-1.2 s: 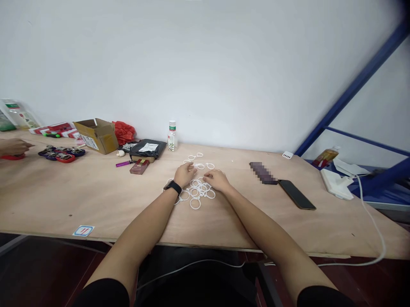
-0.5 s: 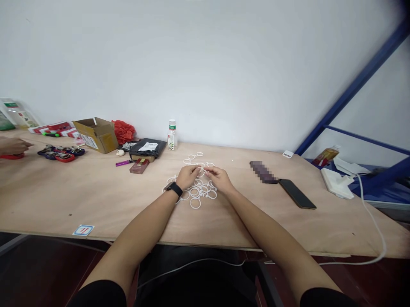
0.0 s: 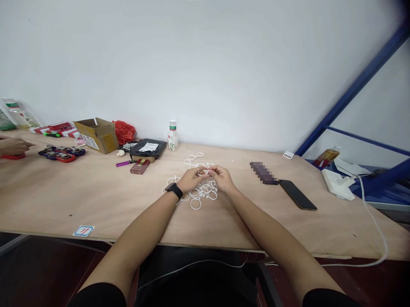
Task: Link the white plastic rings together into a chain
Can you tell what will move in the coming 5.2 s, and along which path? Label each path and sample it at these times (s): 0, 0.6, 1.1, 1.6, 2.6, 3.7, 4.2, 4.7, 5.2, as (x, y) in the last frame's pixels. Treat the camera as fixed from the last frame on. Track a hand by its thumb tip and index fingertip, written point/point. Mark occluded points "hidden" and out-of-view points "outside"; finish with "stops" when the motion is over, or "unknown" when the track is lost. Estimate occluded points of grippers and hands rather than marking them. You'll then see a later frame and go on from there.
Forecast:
white plastic ring: (210, 165) (210, 165) (212, 173) (208, 175) hidden hidden hidden hidden hidden
left hand: (209, 175)/(210, 169) (209, 185)/(206, 180) (204, 177)/(204, 174) (207, 174)/(208, 174) (200, 179)/(199, 181) (202, 175)/(201, 176) (202, 173)/(202, 173) (196, 176)/(194, 175) (200, 173)/(202, 173)
right hand: (208, 171)/(207, 170) (209, 164)/(210, 162) (211, 169)/(210, 170) (207, 170)/(208, 171) (206, 172)/(200, 165) (205, 173)/(202, 172) (207, 171)/(204, 171) (210, 174)/(208, 173) (205, 171)/(203, 164)

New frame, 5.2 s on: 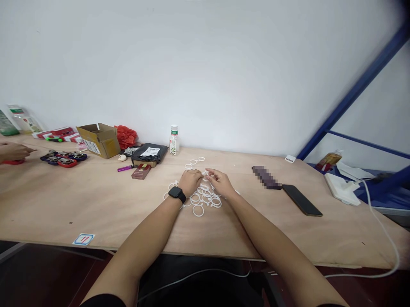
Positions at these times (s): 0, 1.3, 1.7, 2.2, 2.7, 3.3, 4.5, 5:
white plastic ring: (189, 166) (189, 166) (189, 166) (189, 166) (189, 166) (189, 166) (207, 175) (208, 176)
left hand: (202, 178)/(204, 178) (207, 181)/(203, 178) (197, 175)/(199, 173) (198, 174)/(200, 172) (201, 175)/(202, 174) (206, 175)/(208, 175) (210, 175)/(208, 172) (210, 175)/(208, 173)
right hand: (207, 177)/(205, 169) (217, 170)/(215, 167) (217, 170)/(218, 169) (215, 170)/(216, 171) (208, 179)/(206, 175) (208, 176)/(206, 172) (211, 174)/(207, 174) (210, 172)/(209, 173)

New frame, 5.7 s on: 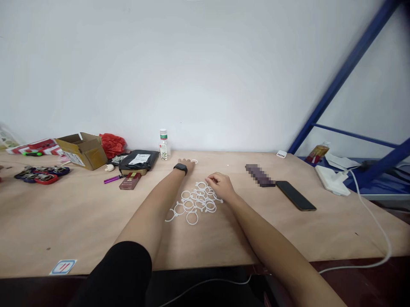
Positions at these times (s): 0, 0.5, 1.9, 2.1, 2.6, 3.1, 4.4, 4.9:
pile of white plastic rings: (198, 200) (198, 200) (198, 200) (198, 200) (198, 200) (199, 198) (197, 171) (197, 171)
white plastic ring: (194, 161) (202, 171) hidden hidden hidden hidden hidden hidden
left hand: (193, 167)/(194, 164) (197, 172)/(202, 170) (196, 184)/(195, 183) (195, 179)/(195, 176) (203, 181)/(202, 182) (186, 225)/(184, 192) (201, 184)/(195, 173) (195, 181)/(195, 175)
right hand: (207, 178)/(207, 181) (207, 178)/(204, 174) (195, 166)/(193, 166) (197, 170)/(194, 170) (206, 180)/(203, 180) (216, 209)/(212, 185) (210, 180)/(207, 175) (206, 184)/(202, 181)

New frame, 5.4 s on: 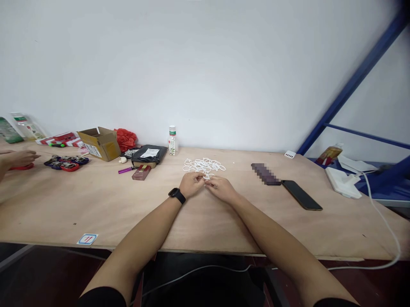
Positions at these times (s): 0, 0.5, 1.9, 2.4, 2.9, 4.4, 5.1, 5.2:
white plastic ring: (205, 178) (191, 183) (207, 187) (195, 182) (194, 186) (196, 180) hidden hidden
white plastic ring: hidden hidden hidden hidden hidden (216, 173) (209, 179) (207, 179)
left hand: (202, 179)/(206, 177) (192, 176)/(195, 179) (209, 185)/(211, 180) (197, 181)/(199, 183) (195, 181)/(194, 187) (200, 182)/(195, 185) (199, 182)/(199, 175) (204, 181)/(204, 177)
right hand: (207, 186)/(203, 185) (207, 185)/(202, 181) (211, 183)/(207, 184) (219, 175)/(216, 167) (220, 176)/(218, 170) (218, 179)/(213, 169) (209, 179)/(206, 177) (208, 179)/(204, 177)

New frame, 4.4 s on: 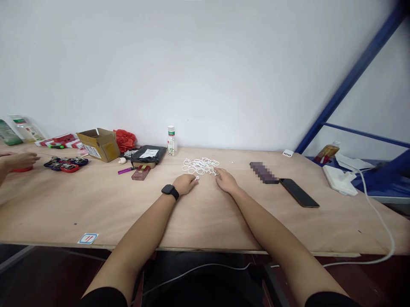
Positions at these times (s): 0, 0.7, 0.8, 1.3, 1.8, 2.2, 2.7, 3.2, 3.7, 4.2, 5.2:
white plastic ring: (215, 172) (208, 179) (206, 178) (204, 185) (204, 185) (202, 182) hidden hidden hidden hidden hidden
white plastic ring: hidden hidden hidden hidden hidden hidden (210, 177) (205, 180) (203, 185) (204, 184) hidden
left hand: (199, 181)/(194, 185) (198, 181)/(198, 175) (203, 180)/(203, 176) (205, 181)/(202, 185) (206, 183)/(202, 186) (205, 184)/(200, 186) (190, 187)/(180, 186) (205, 180)/(203, 177) (207, 183)/(202, 185) (208, 184)/(203, 187) (202, 184)/(200, 179)
right hand: (217, 178)/(212, 168) (208, 178)/(205, 177) (206, 178)/(203, 177) (207, 181)/(203, 179) (207, 183)/(203, 181) (213, 181)/(205, 173) (212, 179)/(208, 176) (205, 179)/(203, 177) (206, 182)/(203, 182) (208, 182)/(204, 182) (210, 176)/(208, 174)

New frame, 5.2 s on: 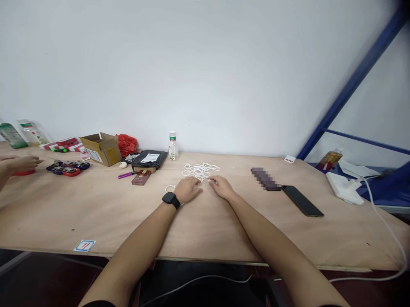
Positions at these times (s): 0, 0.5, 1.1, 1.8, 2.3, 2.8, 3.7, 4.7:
white plastic ring: (207, 180) (200, 189) (192, 188) hidden hidden hidden hidden hidden
white plastic ring: hidden hidden hidden (199, 179) (200, 185) (201, 188) (194, 188) hidden
left hand: (202, 189)/(201, 183) (204, 186)/(204, 184) (196, 183)/(197, 184) (190, 190)/(187, 189) (201, 181)/(197, 186) (202, 184)/(196, 189) (201, 192)/(190, 192) (199, 180)/(198, 182)
right hand: (211, 181)/(208, 179) (203, 185)/(200, 186) (212, 182)/(205, 173) (207, 182)/(207, 181) (204, 183)/(201, 183) (205, 184)/(202, 187) (207, 183)/(200, 176) (204, 183)/(201, 180)

